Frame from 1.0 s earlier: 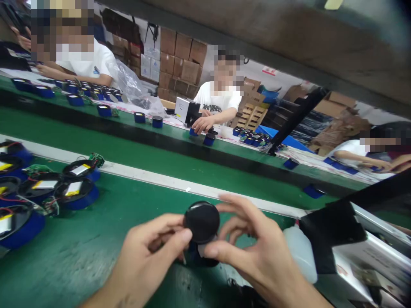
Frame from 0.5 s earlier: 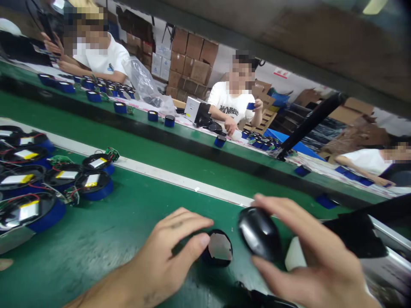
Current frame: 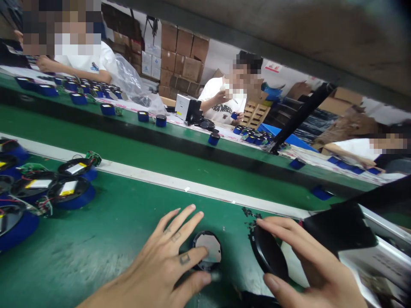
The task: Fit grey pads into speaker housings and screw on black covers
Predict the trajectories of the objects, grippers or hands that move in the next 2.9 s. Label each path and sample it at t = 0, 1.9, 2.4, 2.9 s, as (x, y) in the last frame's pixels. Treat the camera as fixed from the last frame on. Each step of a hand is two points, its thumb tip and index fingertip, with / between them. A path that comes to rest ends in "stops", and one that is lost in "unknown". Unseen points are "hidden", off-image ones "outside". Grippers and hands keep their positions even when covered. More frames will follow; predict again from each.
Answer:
round black cover: (268, 254) hidden (225, 269) (231, 252)
left hand: (199, 263)/(209, 250) (201, 249)/(206, 248) (201, 247)/(203, 239) (188, 228)/(193, 217)

